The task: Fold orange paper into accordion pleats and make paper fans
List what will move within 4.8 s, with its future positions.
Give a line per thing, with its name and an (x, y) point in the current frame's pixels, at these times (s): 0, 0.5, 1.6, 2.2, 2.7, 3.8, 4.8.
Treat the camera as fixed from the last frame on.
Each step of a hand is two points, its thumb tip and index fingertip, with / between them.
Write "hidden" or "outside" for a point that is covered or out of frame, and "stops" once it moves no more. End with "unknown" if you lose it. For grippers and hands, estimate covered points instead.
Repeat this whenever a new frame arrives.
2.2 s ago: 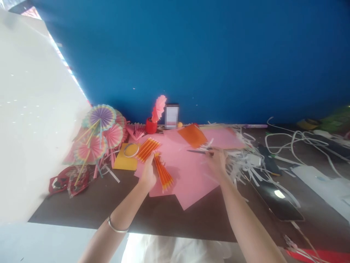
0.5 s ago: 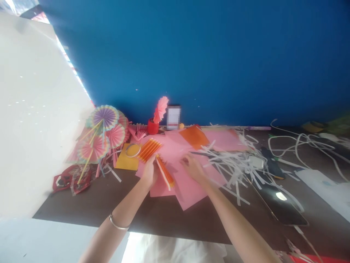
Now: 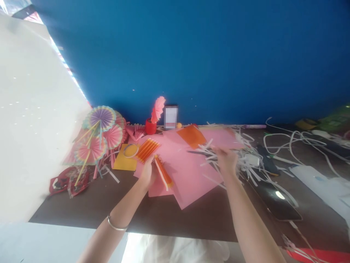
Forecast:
right hand: (215, 147)/(213, 146) (220, 147)/(222, 150) (221, 148)/(224, 153) (222, 150)/(224, 153) (221, 152)/(225, 153) (213, 146)/(213, 147) (221, 146)/(220, 150)

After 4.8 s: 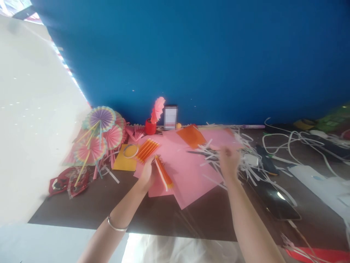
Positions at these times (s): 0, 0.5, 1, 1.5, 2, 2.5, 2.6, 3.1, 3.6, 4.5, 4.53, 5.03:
orange pleated paper: (164, 172) (165, 172) (164, 168) (166, 162) (175, 156) (171, 162) (171, 162) (173, 161) (179, 154) (176, 152) stops
right hand: (221, 146)/(220, 150) (218, 147)/(217, 147) (170, 171)/(168, 160) (175, 166)/(173, 167) (192, 152)/(193, 150) (176, 165)/(168, 163) (176, 165)/(168, 163) (176, 165)/(170, 164) (173, 165)/(168, 160) (174, 164)/(170, 164) (174, 164)/(170, 164) (174, 162)/(173, 161)

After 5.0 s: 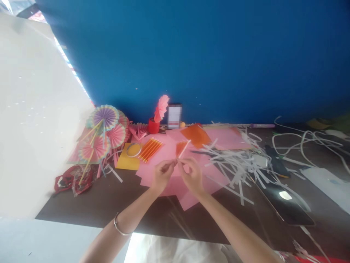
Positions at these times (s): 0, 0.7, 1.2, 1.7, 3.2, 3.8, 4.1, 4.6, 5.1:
orange pleated paper: (182, 150) (185, 150) (183, 152) (185, 148) (192, 153) (190, 158) (187, 160) (185, 163) (191, 152)
orange pleated paper: (150, 149) (150, 149) (150, 149) (150, 149) (162, 142) (173, 162) (175, 167) (172, 163) (169, 152)
roll of tape: (134, 149) (134, 149) (134, 149) (134, 149) (140, 151) (143, 153) stops
left hand: (175, 165)/(176, 161) (173, 161)/(174, 160) (168, 157)/(168, 157) (163, 157)/(163, 156) (158, 147)/(159, 145) (173, 155)/(172, 150) (174, 158)/(175, 151) (175, 161)/(172, 147) (169, 165)/(173, 148)
right hand: (178, 163)/(177, 162) (182, 159)/(181, 161) (229, 147)/(226, 150) (204, 151)/(203, 150) (188, 160)/(185, 159) (191, 161)/(188, 161) (187, 164)/(180, 157) (183, 166)/(176, 161) (185, 160)/(185, 160)

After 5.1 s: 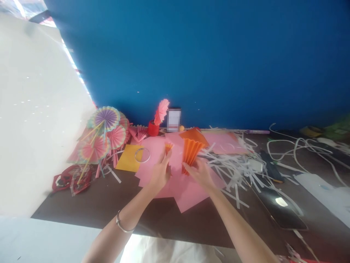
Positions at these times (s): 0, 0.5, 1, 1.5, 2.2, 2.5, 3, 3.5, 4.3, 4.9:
orange pleated paper: (190, 155) (183, 158) (168, 157) (177, 172) (172, 165) (171, 163) (173, 167) (174, 167) (173, 168) (171, 165)
orange pleated paper: (168, 154) (169, 159) (170, 154) (185, 163) (191, 165) (192, 165) (191, 168) (189, 169) (189, 169) (191, 167)
left hand: (168, 167)/(172, 150) (178, 166)/(177, 160) (169, 156)/(171, 159) (177, 165)/(182, 167) (174, 161)/(176, 161) (172, 160)/(174, 159) (176, 164)/(180, 162) (177, 165)/(181, 162) (178, 165)/(181, 162) (175, 162)/(176, 163)
right hand: (184, 162)/(184, 162) (188, 163)/(187, 161) (182, 172)/(182, 161) (185, 160)/(185, 157) (184, 161)/(184, 157) (185, 160)/(186, 158) (183, 163)/(185, 160) (182, 164)/(182, 159) (181, 164)/(181, 161) (184, 160)/(185, 161)

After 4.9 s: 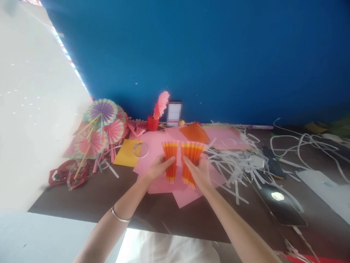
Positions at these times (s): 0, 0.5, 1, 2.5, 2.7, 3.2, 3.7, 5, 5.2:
left hand: (174, 157)/(175, 158) (178, 160)/(178, 158) (177, 159)/(178, 157) (176, 159)/(179, 159) (177, 159)/(179, 159) (178, 160)/(179, 158) (177, 159)/(179, 154) (179, 169)/(183, 156) (177, 172)/(184, 163)
right hand: (184, 155)/(185, 156) (181, 158)/(182, 159) (182, 158)/(182, 160) (180, 160)/(182, 155) (179, 160)/(181, 155) (179, 160)/(181, 155) (180, 160)/(180, 155) (184, 156)/(179, 158) (182, 158)/(177, 160)

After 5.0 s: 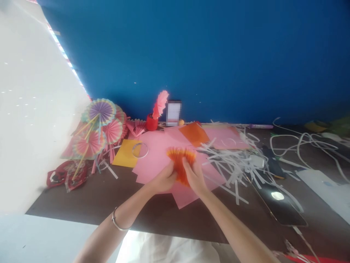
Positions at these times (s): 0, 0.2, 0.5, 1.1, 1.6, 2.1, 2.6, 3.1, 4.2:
orange pleated paper: (177, 162) (177, 162) (177, 163) (180, 165) (180, 171) (179, 177) (182, 165) (182, 168) (177, 162)
orange pleated paper: (185, 164) (185, 164) (184, 163) (184, 166) (183, 171) (181, 177) (185, 166) (185, 169) (184, 163)
left hand: (179, 170)/(183, 156) (177, 172)/(184, 164) (186, 183)/(188, 165) (183, 174)/(186, 167) (186, 172)/(187, 172) (190, 182)/(189, 176) (185, 174)/(191, 181) (187, 177)/(190, 179) (176, 159)/(180, 156)
right hand: (183, 156)/(178, 158) (182, 158)/(177, 160) (181, 159)/(177, 157) (186, 172)/(184, 152) (184, 167)/(187, 163) (189, 161)/(190, 160) (193, 153)/(186, 154) (188, 156)/(187, 157) (186, 156)/(182, 154)

